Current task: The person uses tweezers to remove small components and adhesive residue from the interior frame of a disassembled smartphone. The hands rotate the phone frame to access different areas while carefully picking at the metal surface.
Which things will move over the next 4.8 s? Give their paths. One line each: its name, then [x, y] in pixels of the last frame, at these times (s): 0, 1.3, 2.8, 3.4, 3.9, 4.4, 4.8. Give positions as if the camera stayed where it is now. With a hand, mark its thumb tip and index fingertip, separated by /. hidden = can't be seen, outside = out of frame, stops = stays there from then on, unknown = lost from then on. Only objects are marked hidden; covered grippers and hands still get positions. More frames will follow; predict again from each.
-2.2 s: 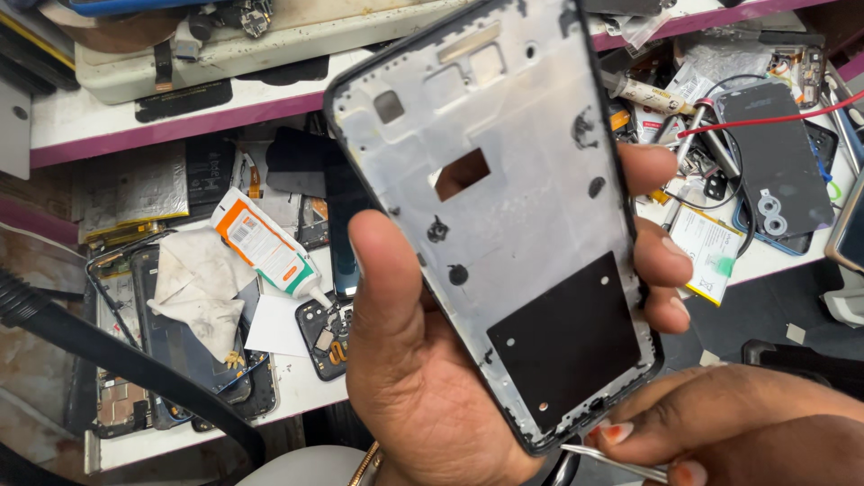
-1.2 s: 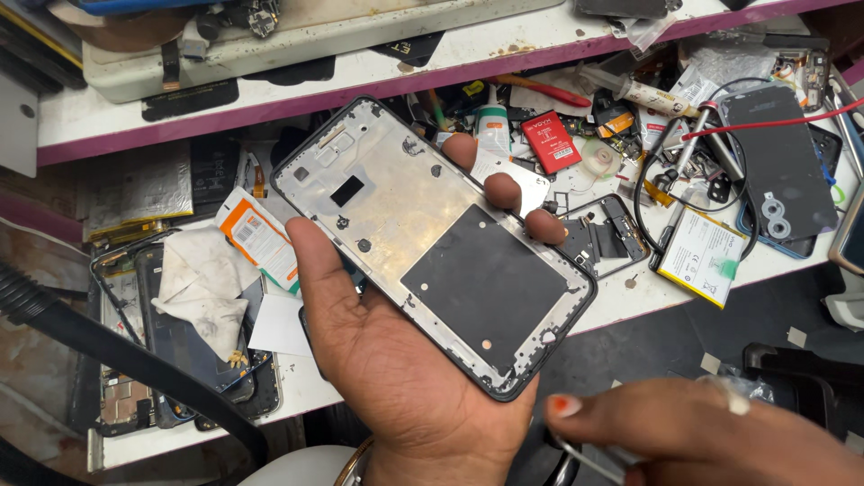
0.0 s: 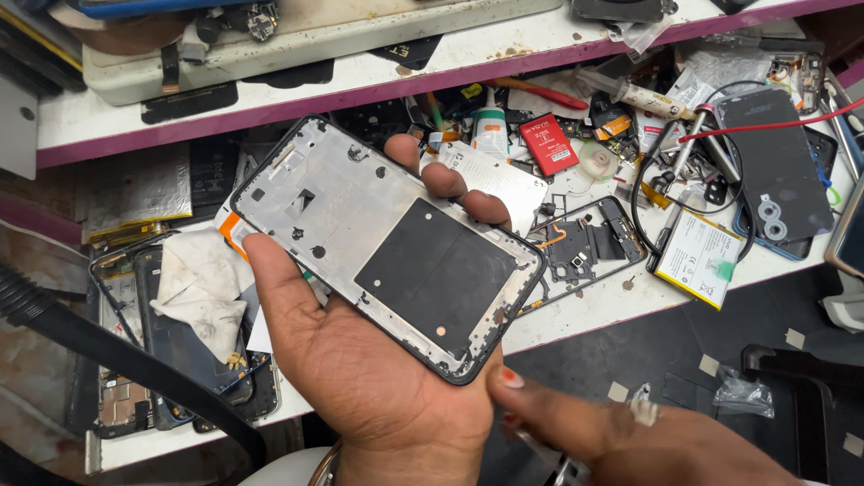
silver phone frame with black rim: [385, 248] [529, 258] [600, 280] [649, 326] [637, 306] [641, 307] [644, 305]
curved metal tweezers: [560, 463] outside outside [858, 336] [853, 374] [858, 393] [861, 400]
left hand: [244, 243]/[353, 144] [386, 191]/[581, 139] [610, 298]/[533, 134] [697, 324]/[706, 318] [685, 319]/[689, 318] [691, 337]/[689, 342] [701, 340]/[699, 336]
right hand: [569, 425]/[554, 399] [807, 353]/[836, 314] [837, 325]/[839, 303] [759, 339]/[808, 288] [757, 352]/[840, 314] [775, 373]/[846, 350] [768, 376]/[838, 353]

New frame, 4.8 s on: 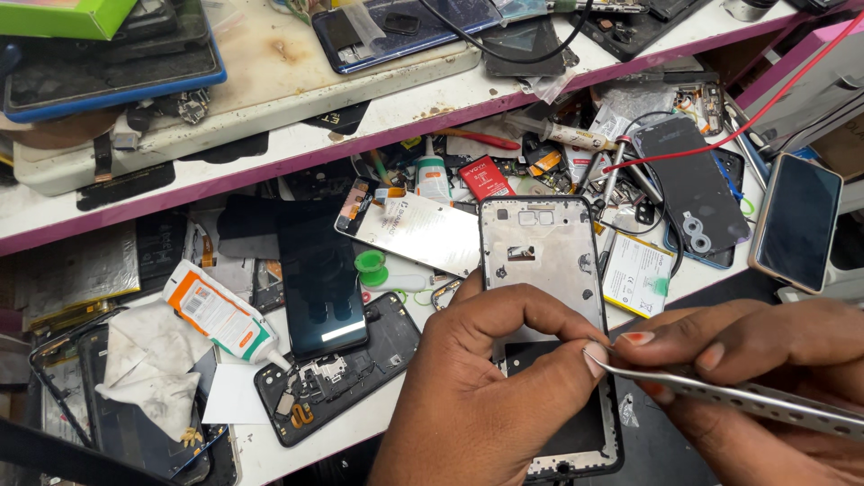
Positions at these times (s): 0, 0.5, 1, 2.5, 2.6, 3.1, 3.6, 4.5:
silver phone frame with black rim: [547, 333] [547, 330] [543, 330] [538, 326] [539, 326] [534, 321] [556, 334] [569, 332]
curved metal tweezers: [743, 397] [735, 407] [744, 393] [729, 406] [730, 405] [744, 378] [759, 341] [768, 333]
left hand: [596, 361]/[596, 358] [584, 360]/[581, 361] [598, 356]/[594, 353] [580, 357]/[576, 358] [577, 359]/[577, 356] [591, 359]/[591, 346] [617, 366]/[609, 366] [640, 381]/[624, 372]
right hand: [672, 382]/[716, 356] [654, 380]/[705, 360] [679, 379]/[717, 349] [650, 379]/[687, 371] [652, 381]/[688, 369] [683, 374]/[738, 320] [701, 356]/[704, 321] [707, 330]/[689, 322]

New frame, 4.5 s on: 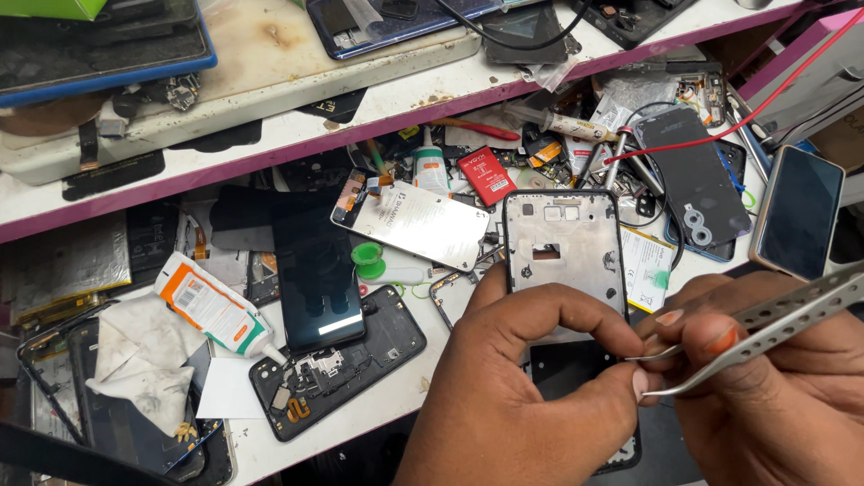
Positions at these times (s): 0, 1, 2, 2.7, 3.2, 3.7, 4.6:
silver phone frame with black rim: [570, 329] [575, 324] [582, 329] [581, 331] [581, 332] [538, 321] [549, 318]
curved metal tweezers: [769, 331] [771, 363] [763, 363] [784, 355] [781, 370] [796, 340] [804, 315]
left hand: [642, 380]/[625, 370] [645, 371]/[629, 366] [631, 368]/[623, 355] [628, 370]/[617, 361] [631, 379]/[628, 366] [546, 334]/[554, 340] [469, 276]/[506, 207]
right hand: [708, 327]/[689, 319] [714, 344]/[701, 332] [709, 346]/[709, 336] [759, 335]/[735, 333] [727, 329]/[716, 313] [779, 311]/[761, 310] [731, 304]/[757, 271]

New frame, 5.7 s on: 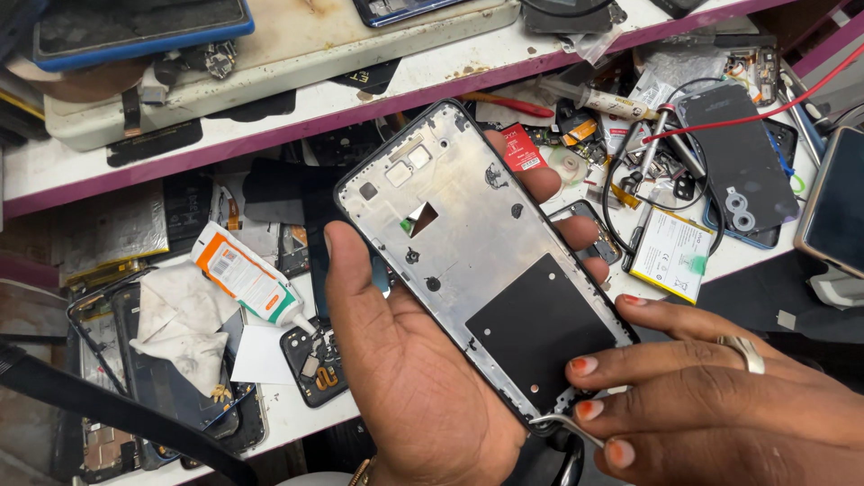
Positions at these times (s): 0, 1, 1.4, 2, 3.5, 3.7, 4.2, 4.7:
silver phone frame with black rim: [483, 265] [589, 313] [543, 302] [566, 327] [534, 325] [572, 332] [528, 325] [589, 346]
curved metal tweezers: [628, 459] [684, 429] [693, 451] [623, 471] [574, 462] [592, 445] [564, 462] [605, 435]
left hand: [322, 236]/[489, 166] [440, 239]/[595, 204] [397, 239]/[560, 161] [419, 238]/[596, 183] [395, 238]/[557, 182] [436, 235]/[589, 198] [409, 246]/[559, 194] [454, 248]/[610, 213]
right hand: [622, 475]/[616, 452] [657, 452]/[648, 411] [700, 457]/[704, 432] [624, 459]/[611, 421] [552, 481]/[534, 449] [575, 454]/[558, 418] [558, 474]/[536, 434] [600, 461]/[579, 404]

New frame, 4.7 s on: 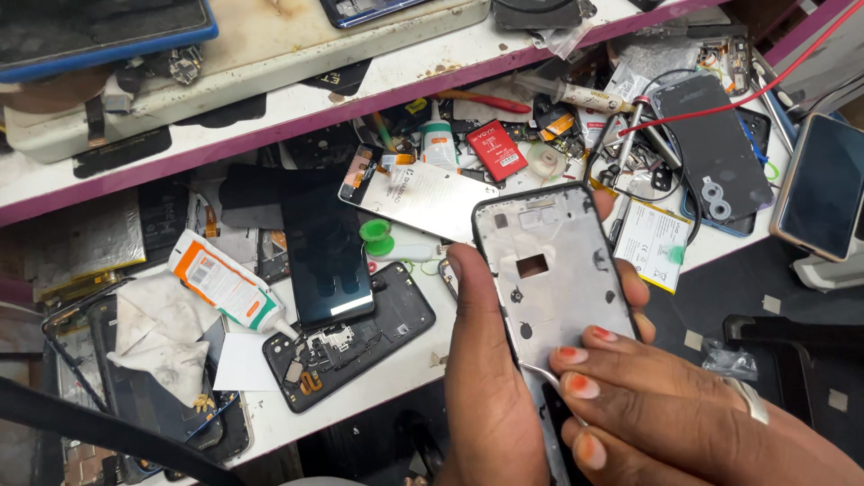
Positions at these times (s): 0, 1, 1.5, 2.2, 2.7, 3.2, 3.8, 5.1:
silver phone frame with black rim: [574, 344] [512, 316] [506, 319] [508, 320] [500, 317] [501, 314] [495, 316] [490, 313]
curved metal tweezers: [594, 432] [627, 456] [620, 460] [626, 456] [651, 449] [656, 451] [660, 447] [655, 436]
left hand: [437, 249]/[593, 209] [309, 290]/[515, 183] [298, 309]/[513, 197] [307, 301]/[517, 190] [304, 303]/[498, 177] [312, 297]/[504, 182] [311, 289]/[501, 181] [312, 287]/[484, 179]
right hand: [590, 458]/[568, 402] [619, 474]/[630, 439] [616, 423]/[616, 423] [613, 456]/[631, 432] [615, 455]/[648, 422] [611, 460]/[612, 425] [604, 452]/[627, 425] [600, 436]/[623, 387]

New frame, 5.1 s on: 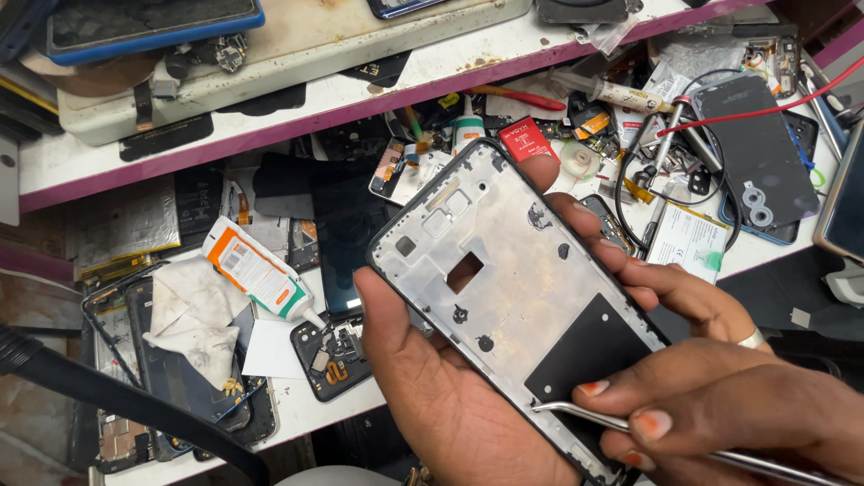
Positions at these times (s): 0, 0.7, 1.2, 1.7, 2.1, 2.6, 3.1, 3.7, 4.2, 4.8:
silver phone frame with black rim: [527, 308] [524, 308] [607, 339] [620, 344] [641, 352] [665, 363] [685, 366] [686, 399] [698, 410] [710, 418]
curved metal tweezers: [689, 443] [658, 455] [656, 456] [655, 457] [671, 448] [683, 428] [709, 418] [738, 422] [730, 430] [725, 429]
left hand: [348, 273]/[525, 172] [347, 271]/[520, 169] [422, 285]/[601, 202] [448, 284]/[624, 212] [480, 297]/[650, 230] [522, 306]/[673, 255] [533, 287]/[693, 261] [544, 274]/[694, 239] [578, 278]/[709, 246] [583, 277]/[726, 261]
right hand: [628, 440]/[657, 391] [639, 390]/[617, 353] [630, 441]/[642, 410] [651, 455]/[615, 407] [666, 453]/[634, 412] [658, 452]/[650, 403] [686, 450]/[687, 395] [752, 414]/[720, 377] [668, 420]/[725, 393] [671, 416]/[713, 396]

